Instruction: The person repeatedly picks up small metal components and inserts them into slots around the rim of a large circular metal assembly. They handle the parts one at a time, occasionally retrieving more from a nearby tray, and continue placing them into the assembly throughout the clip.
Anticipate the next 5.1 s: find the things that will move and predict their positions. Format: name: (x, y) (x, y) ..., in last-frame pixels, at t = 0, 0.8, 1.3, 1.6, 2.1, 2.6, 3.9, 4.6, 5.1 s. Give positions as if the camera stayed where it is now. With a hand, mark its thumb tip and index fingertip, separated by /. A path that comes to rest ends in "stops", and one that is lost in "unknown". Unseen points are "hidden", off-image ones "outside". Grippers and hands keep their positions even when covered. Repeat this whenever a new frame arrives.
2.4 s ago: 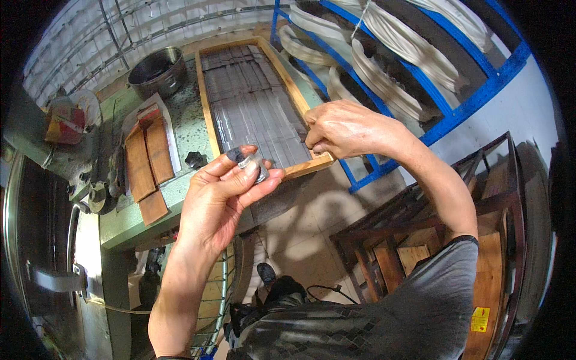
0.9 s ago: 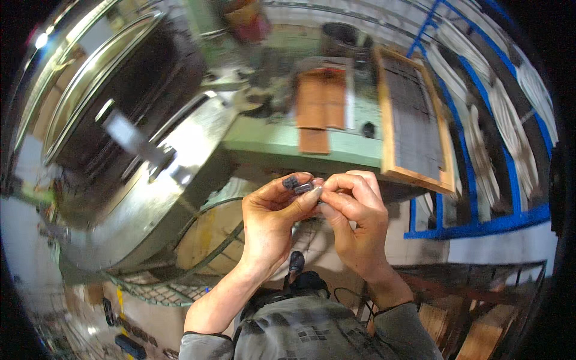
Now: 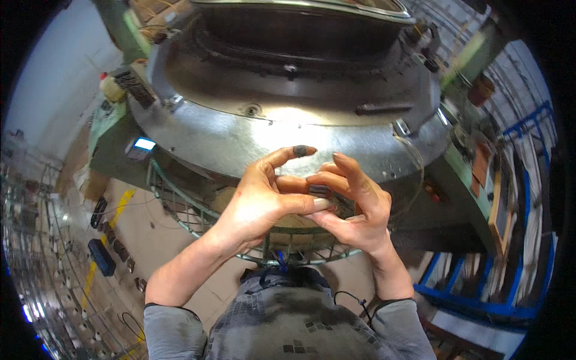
stack of thin metal parts: (319, 191) (234, 217) (187, 223) (176, 219) (175, 217) (178, 209) outside (282, 2) (281, 2)
left hand: (317, 204)/(312, 154) (229, 223)/(252, 186) (181, 208)/(200, 196) (168, 205)/(184, 192) (167, 204)/(180, 186) (171, 204)/(185, 174) outside outside outside
right hand: (309, 211)/(330, 150) (223, 232)/(231, 199) (178, 229)/(186, 209) (166, 227)/(173, 208) (167, 227)/(171, 204) (171, 218)/(173, 193) outside outside outside

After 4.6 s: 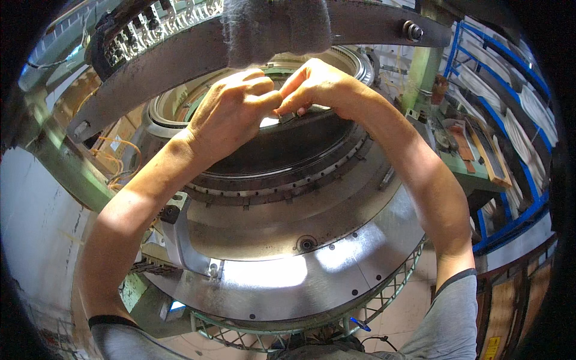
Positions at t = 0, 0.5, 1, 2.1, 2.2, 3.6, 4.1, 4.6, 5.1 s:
stack of thin metal parts: (284, 116) (284, 116) (287, 117) (294, 114) (293, 114) (294, 113) (296, 114) (298, 112) (302, 112)
left hand: (260, 108)/(273, 102) (262, 109)/(267, 105) (263, 111)/(275, 106) (275, 111)/(289, 106) (271, 109)/(286, 103) (278, 110)/(282, 105) (280, 110)/(287, 105) (284, 109)/(289, 105) (291, 110)/(298, 103)
right hand: (279, 113)/(277, 108) (279, 114)/(277, 109) (283, 113)/(280, 107) (293, 107)/(286, 105) (291, 108)/(285, 105) (288, 108)/(284, 104) (288, 107)/(287, 103) (293, 106)/(287, 100) (299, 104)/(292, 100)

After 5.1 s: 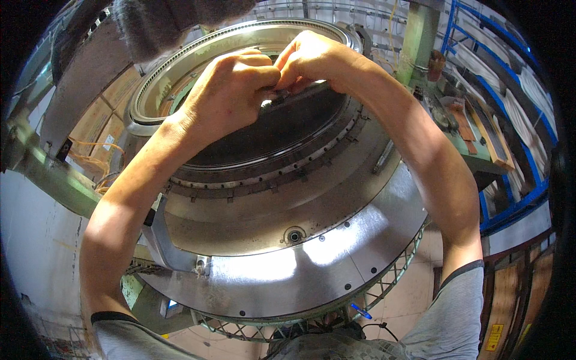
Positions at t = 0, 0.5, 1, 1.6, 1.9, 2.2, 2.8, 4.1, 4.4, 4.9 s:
stack of thin metal parts: (280, 94) (284, 90) (284, 90) (284, 90) (285, 90) (286, 89) (290, 87) (294, 87) stops
left hand: (267, 93)/(273, 85) (271, 90)/(270, 84) (274, 90)/(273, 84) (275, 89)/(272, 83) (277, 86)/(274, 82) (275, 88)/(273, 81) (279, 87)/(282, 79) (285, 81)/(294, 75) (283, 83)/(291, 76) (293, 81)/(300, 72)
right hand: (277, 85)/(269, 82) (282, 84)/(274, 79) (280, 83)/(272, 78) (278, 81)/(271, 78) (281, 80)/(273, 78) (282, 81)/(274, 78) (288, 82)/(281, 78) (290, 80)/(285, 76) stops

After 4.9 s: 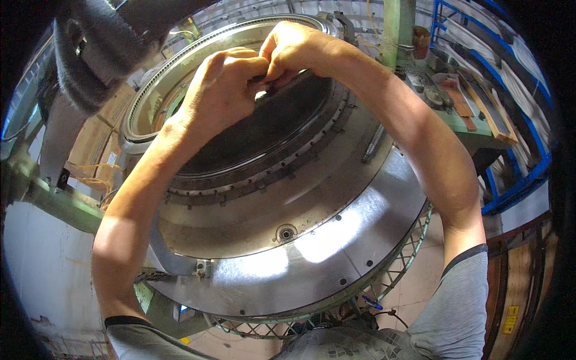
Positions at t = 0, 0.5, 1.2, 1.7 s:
stack of thin metal parts: (269, 86) (269, 77) (233, 102) (232, 105)
left hand: (264, 82)/(268, 72) (261, 84)/(262, 74) (226, 104)/(224, 89) (228, 100)/(229, 92)
right hand: (266, 79)/(258, 75) (270, 70)/(267, 65) (241, 121)/(239, 104) (240, 114)/(236, 103)

